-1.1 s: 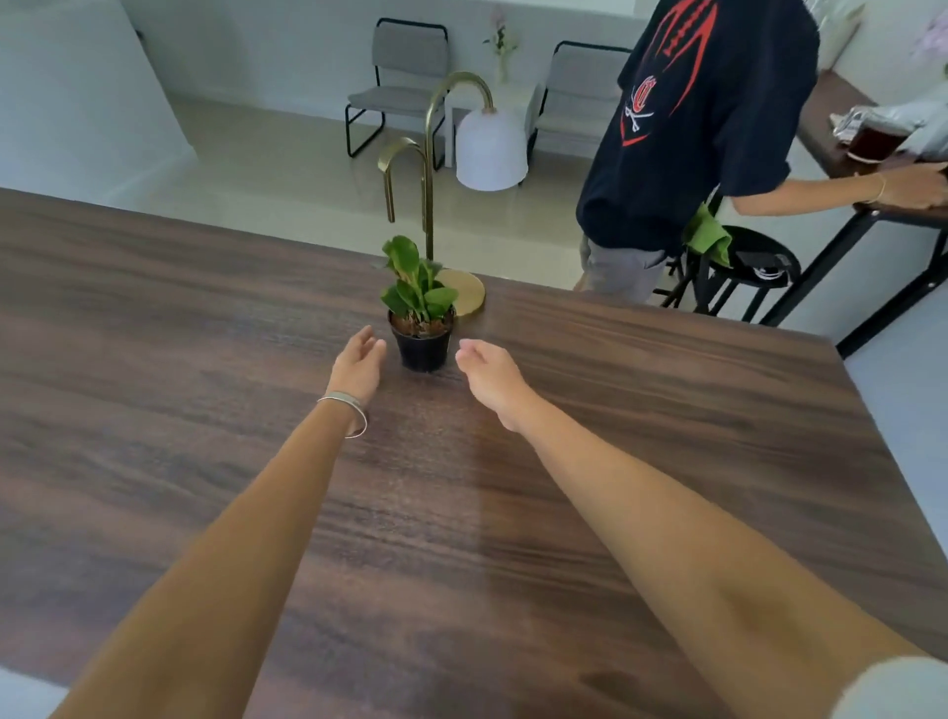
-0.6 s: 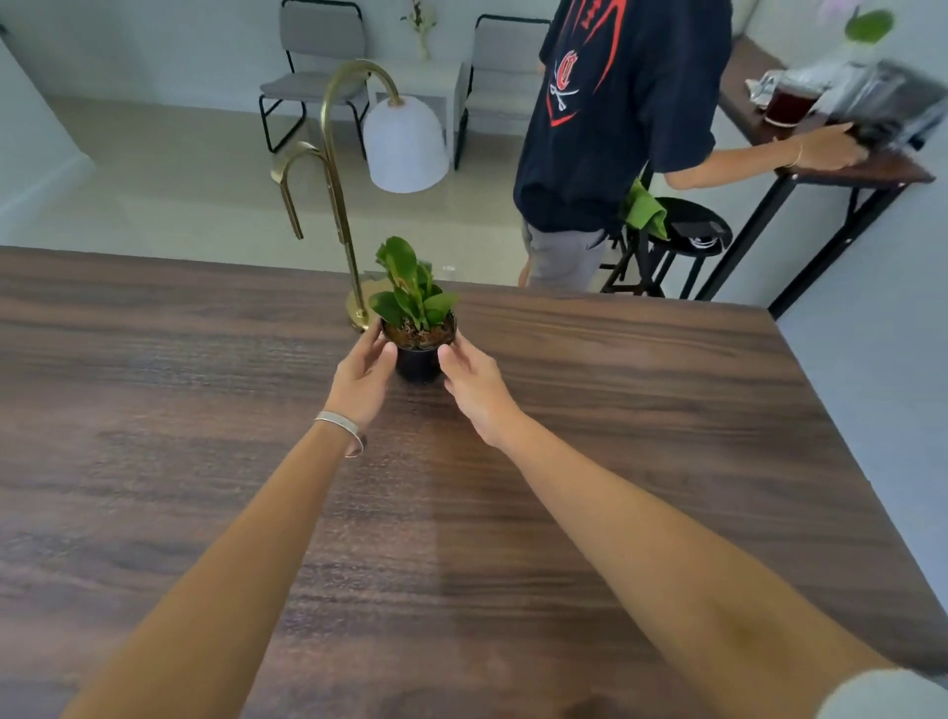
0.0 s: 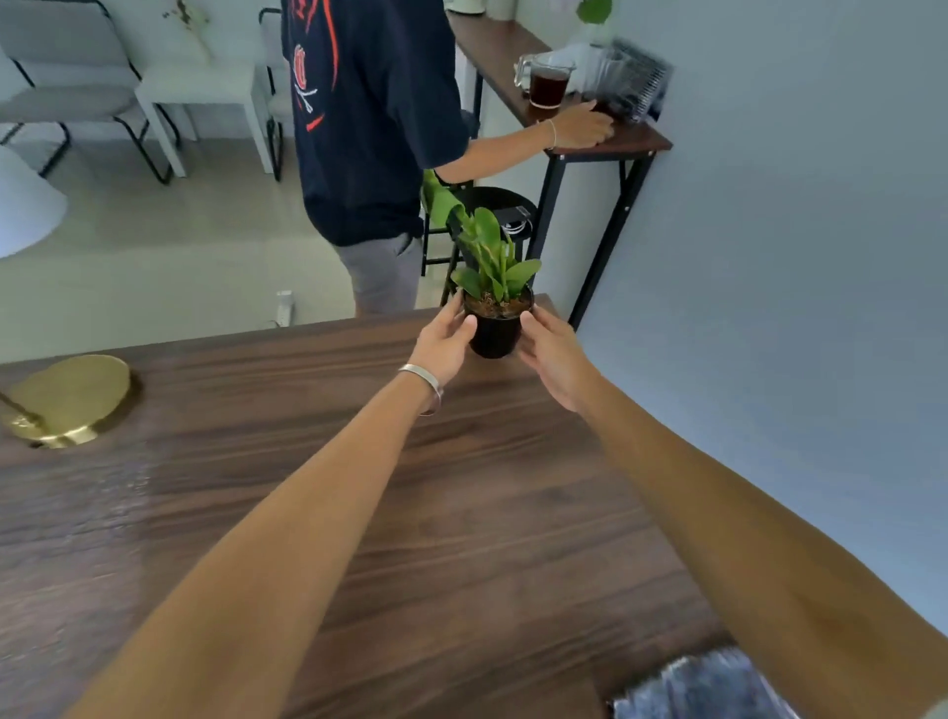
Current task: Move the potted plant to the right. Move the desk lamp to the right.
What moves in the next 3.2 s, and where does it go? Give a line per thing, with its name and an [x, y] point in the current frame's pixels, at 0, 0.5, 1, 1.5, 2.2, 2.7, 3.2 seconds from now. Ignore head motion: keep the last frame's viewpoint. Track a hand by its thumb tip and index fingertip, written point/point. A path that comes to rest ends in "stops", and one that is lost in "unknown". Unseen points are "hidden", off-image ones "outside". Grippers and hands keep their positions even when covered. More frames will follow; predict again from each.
small green plant in black pot: [496, 301] [540, 287] [552, 283] stops
brass desk lamp with white shade: [22, 341] [22, 341] [22, 341] [22, 341] outside [81, 273] [321, 254]
left hand: [472, 319]/[462, 290] [521, 300]/[510, 277] [391, 321]/[376, 306] [55, 455]/[7, 441] [97, 437]/[17, 424] [136, 415]/[120, 383] [325, 388]/[315, 345]
right hand: [522, 315]/[506, 302] [563, 301]/[549, 293] [491, 269]/[496, 263] [143, 366]/[150, 373] [94, 384]/[122, 367] [188, 397]/[225, 355] [365, 386]/[381, 347]

